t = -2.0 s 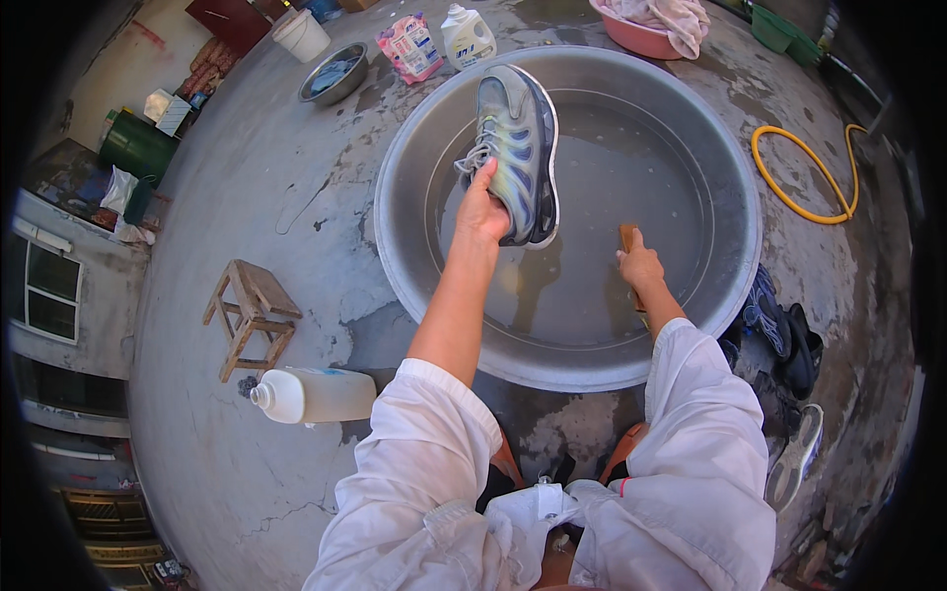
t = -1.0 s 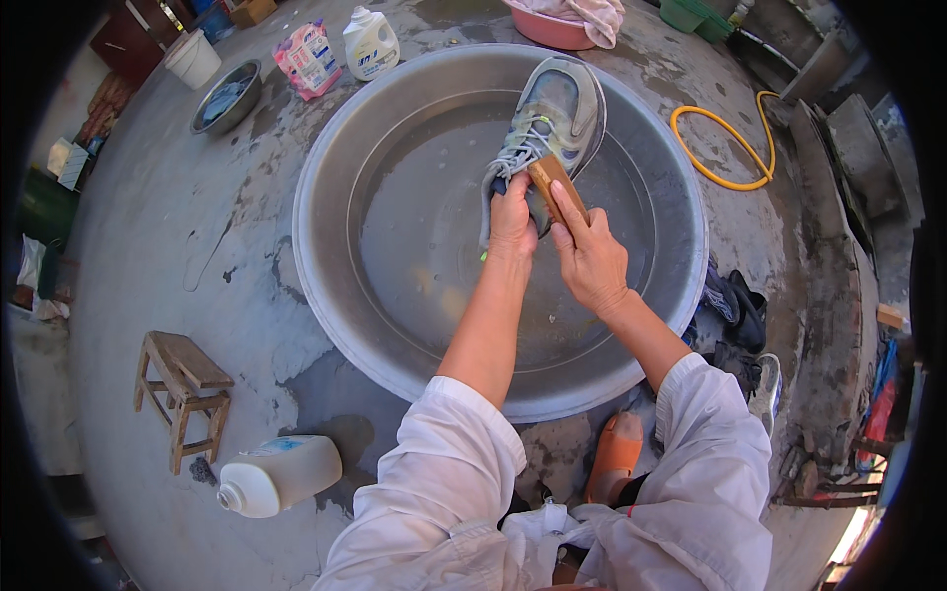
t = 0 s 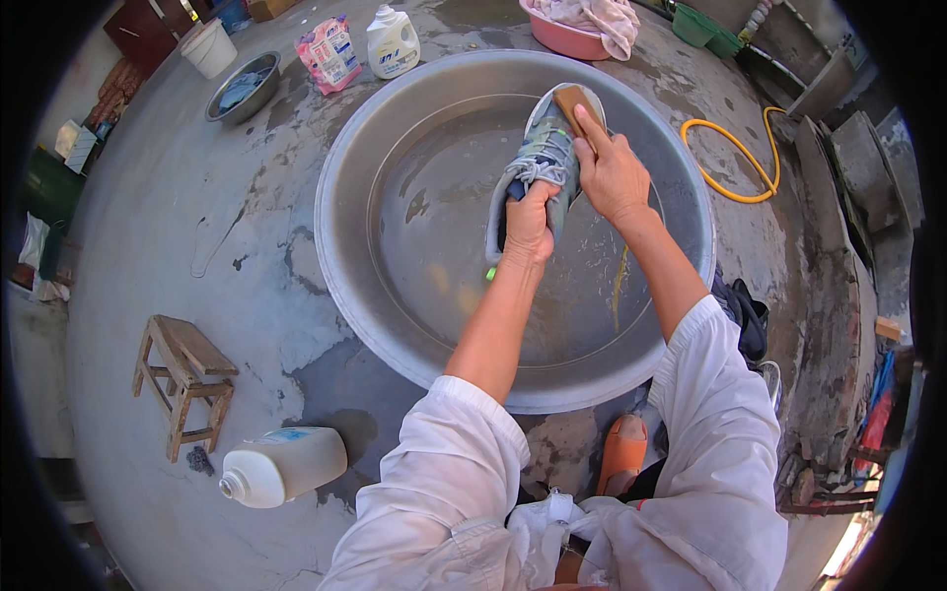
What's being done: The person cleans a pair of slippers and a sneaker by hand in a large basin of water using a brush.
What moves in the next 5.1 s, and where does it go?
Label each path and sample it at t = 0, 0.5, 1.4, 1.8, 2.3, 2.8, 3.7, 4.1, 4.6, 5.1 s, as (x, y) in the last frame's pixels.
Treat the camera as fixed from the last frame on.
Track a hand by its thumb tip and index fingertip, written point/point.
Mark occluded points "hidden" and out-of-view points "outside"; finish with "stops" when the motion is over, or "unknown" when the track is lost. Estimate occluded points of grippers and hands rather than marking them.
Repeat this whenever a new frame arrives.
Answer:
gray and blue sneaker with white sole: (543, 163) (564, 180) (516, 173) (493, 159) (478, 179) (499, 180) (518, 179) (575, 154) (567, 172) (568, 164)
wooden scrub brush: (586, 124) (616, 131) (561, 194) (589, 243) (575, 203) (563, 173) (569, 191) (628, 157) (622, 165) (613, 177)
left hand: (549, 181)/(545, 165) (555, 190)/(556, 175) (479, 175)/(503, 159) (449, 168)/(480, 156) (491, 186)/(489, 180) (524, 167)/(527, 162) (509, 163)/(539, 163) (544, 145)/(562, 147) (535, 158)/(552, 158) (543, 163)/(566, 155)
right hand: (577, 154)/(575, 119) (598, 133)/(606, 107) (565, 173)/(562, 149) (583, 227)/(592, 218) (569, 185)/(567, 169) (570, 182)/(566, 154) (572, 204)/(571, 171) (614, 180)/(622, 149) (608, 185)/(615, 154) (614, 192)/(615, 161)

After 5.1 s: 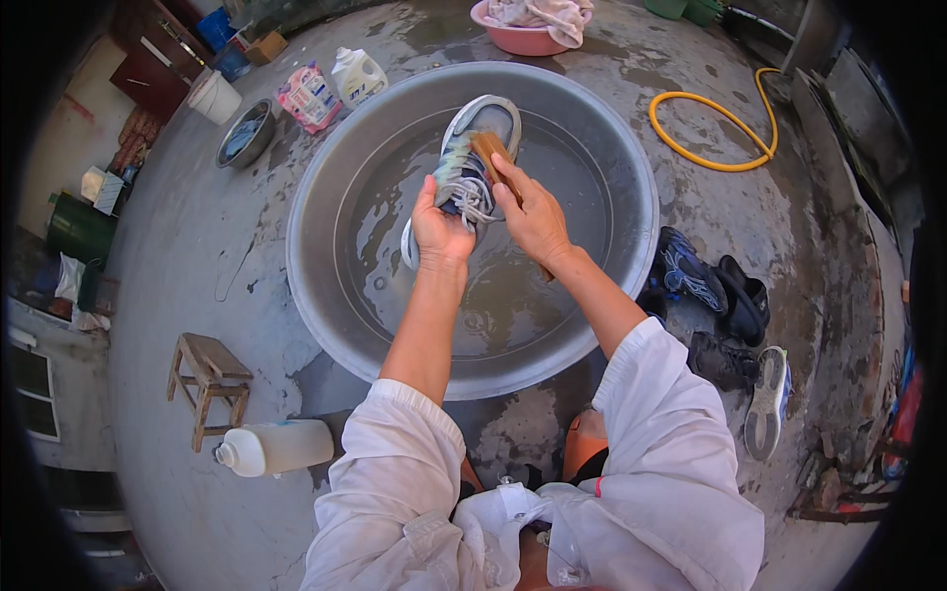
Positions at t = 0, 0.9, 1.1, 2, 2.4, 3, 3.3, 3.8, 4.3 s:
gray and blue sneaker with white sole: (463, 171) (445, 179) (438, 175) (439, 164) (412, 190) (443, 175) (437, 193) (438, 205) (444, 203)
wooden scrub brush: (503, 173) (479, 179) (469, 170) (544, 290) (496, 182) (524, 222) (550, 177) (497, 214) (513, 201)
left hand: (436, 177)/(462, 164) (424, 189)/(447, 172) (420, 187)/(445, 170) (406, 188)/(425, 170) (439, 193)/(441, 181) (485, 188)/(483, 177) (464, 188)/(450, 178) (488, 229)/(471, 201) (488, 225)/(471, 206)
right hand: (504, 187)/(504, 157) (480, 192)/(476, 160) (477, 194)/(474, 163) (525, 279)/(520, 270) (489, 184)/(496, 156) (512, 205)/(517, 193) (547, 167)/(549, 144) (495, 209)/(499, 189) (503, 190)/(510, 173)

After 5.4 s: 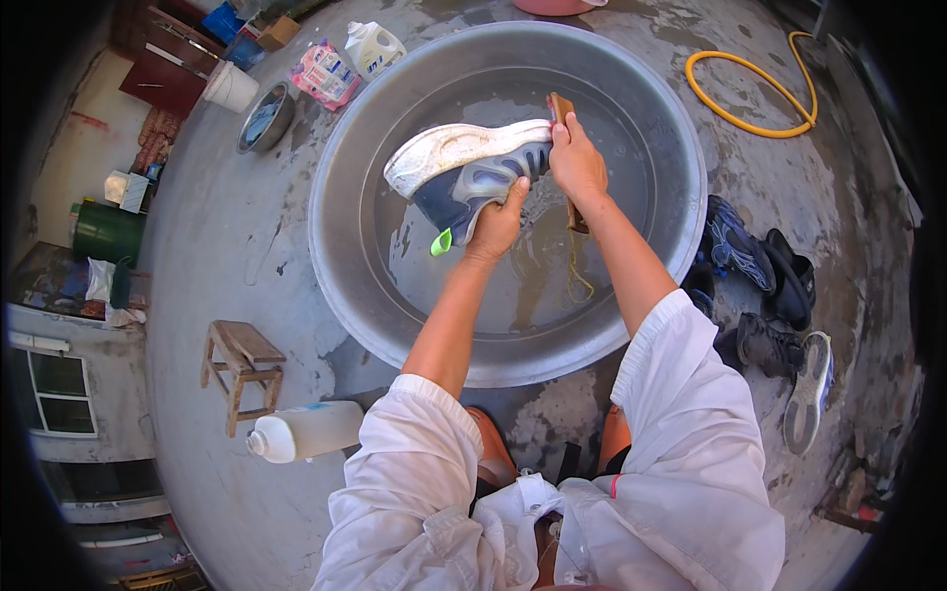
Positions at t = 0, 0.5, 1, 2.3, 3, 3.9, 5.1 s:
gray and blue sneaker with white sole: (471, 171) (445, 172) (444, 173) (459, 170) (452, 205) (516, 242) (527, 248)
wooden scrub brush: (565, 155) (537, 160) (526, 160) (598, 196) (548, 191) (487, 137) (499, 135)
left hand: (523, 184)/(504, 169) (507, 171)/(493, 161) (498, 172)/(487, 161) (467, 178)/(457, 162) (432, 183)/(425, 171) (457, 161)/(479, 162) (468, 161)/(493, 163)
right hand: (555, 138)/(566, 123) (536, 143)/(545, 124) (518, 141)/(526, 123) (586, 172)/(597, 162) (544, 190)/(541, 165) (501, 169)/(493, 142) (506, 162)/(500, 135)

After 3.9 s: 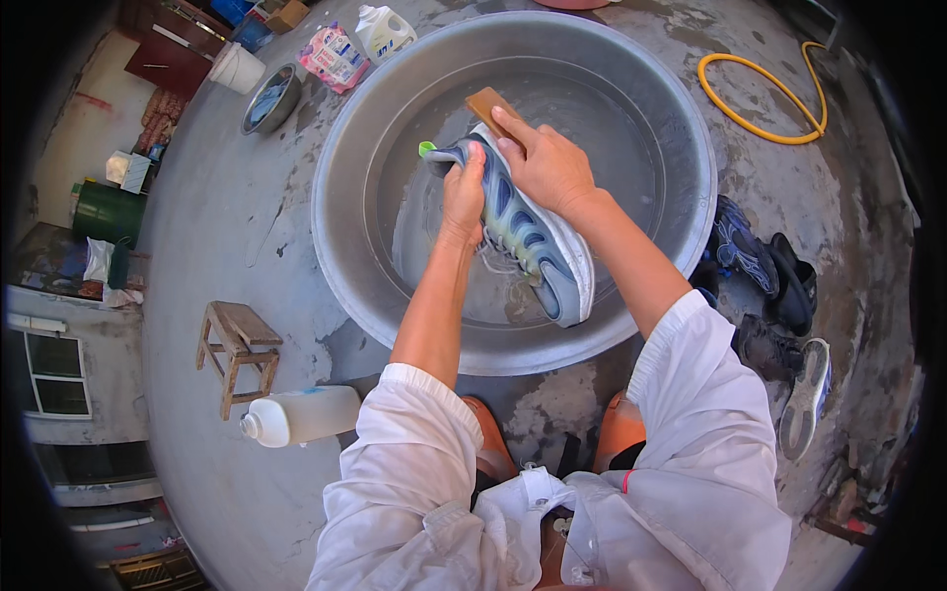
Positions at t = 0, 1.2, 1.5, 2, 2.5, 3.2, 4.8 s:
gray and blue sneaker with white sole: (524, 229) (534, 235) (517, 211) (531, 208) (546, 211) (506, 190) (496, 194)
wooden scrub brush: (500, 121) (513, 120) (508, 144) (494, 102) (476, 95) (486, 139) (465, 125)
left hand: (468, 144)/(490, 146) (479, 145)/(505, 148) (463, 135)/(497, 134) (471, 127)/(502, 123) (478, 127)/(515, 125) (443, 131)/(479, 122) (437, 136)/(464, 127)
right hand: (513, 154)/(506, 127) (518, 147)/(514, 121) (519, 169)/(513, 140) (502, 129)/(500, 101) (490, 122)/(487, 96) (492, 163)/(487, 132) (474, 152)/(473, 124)

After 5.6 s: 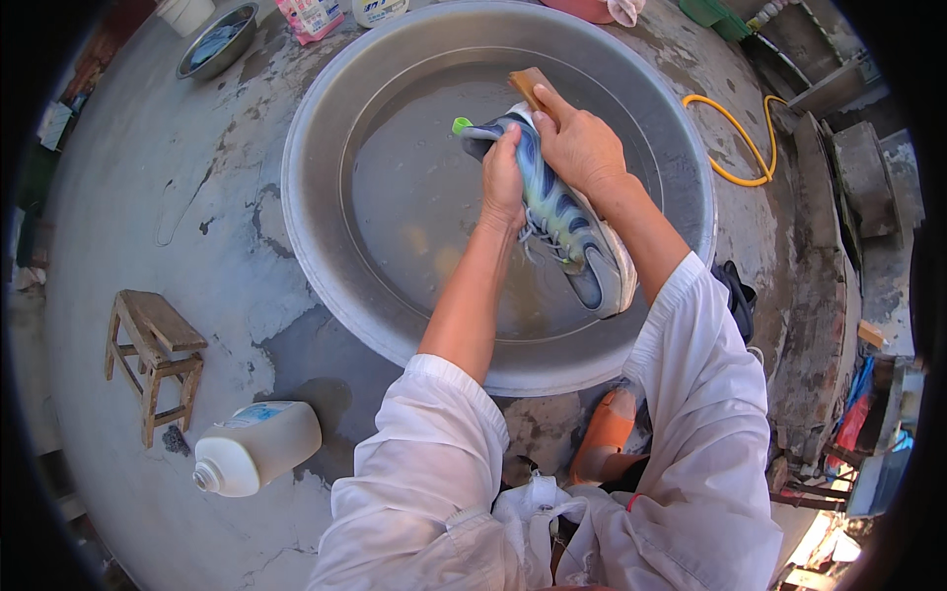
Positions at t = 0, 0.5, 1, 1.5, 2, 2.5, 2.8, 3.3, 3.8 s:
gray and blue sneaker with white sole: (556, 210) (534, 206) (513, 191) (481, 181) (475, 178) (481, 171) (473, 154) (519, 182) (536, 211)
wooden scrub brush: (542, 99) (531, 109) (543, 134) (544, 177) (546, 184) (558, 172) (543, 126) (588, 140) (601, 139)
left hand: (501, 124)/(525, 120) (488, 129)/(512, 125) (472, 127)/(499, 123) (450, 121)/(480, 115) (446, 119)/(474, 115) (440, 112)/(465, 109) (443, 101)/(466, 97) (515, 126)/(519, 122) (536, 149)/(537, 139)
right hand: (544, 129)/(541, 100) (535, 142)/(535, 116) (544, 161)/(544, 132) (541, 190)/(537, 159) (537, 193)/(537, 166) (544, 192)/(542, 166) (533, 144)/(536, 116) (576, 165)/(583, 128) (593, 167)/(599, 132)

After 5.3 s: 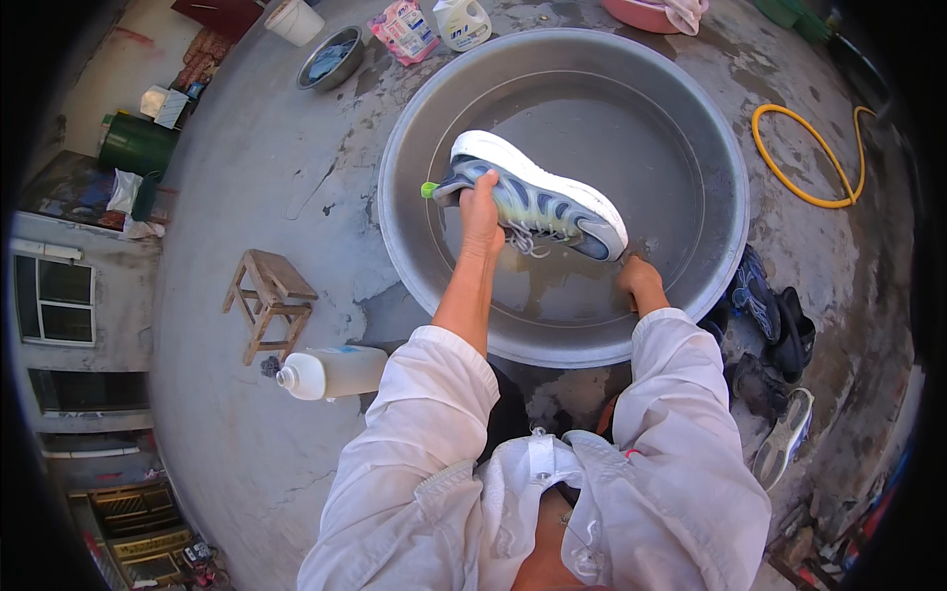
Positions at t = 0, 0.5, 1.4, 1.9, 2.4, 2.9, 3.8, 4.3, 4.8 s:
gray and blue sneaker with white sole: (530, 201) (546, 192) (549, 178) (571, 171) (569, 161) (547, 159) (512, 175) (537, 157) (564, 42)
wooden scrub brush: (633, 293) (636, 206) (619, 198) (578, 181) (651, 198) (618, 207) (599, 179) (618, 136) (721, 2)
left hand: (493, 174)/(496, 166) (542, 188)/(542, 182) (558, 194)/(562, 175) (551, 186)/(557, 169) (525, 164)/(529, 146) (535, 156)/(548, 153) (542, 181)/(539, 172) (553, 178)/(554, 166) (612, 111)/(624, 115)
right hand: (623, 277)/(628, 261) (625, 186)/(639, 173) (612, 187)/(621, 168) (578, 192)/(586, 164) (657, 158)/(659, 177) (613, 194)/(635, 198) (600, 157)/(607, 151) (610, 133)/(621, 123) (742, 20)/(737, 13)

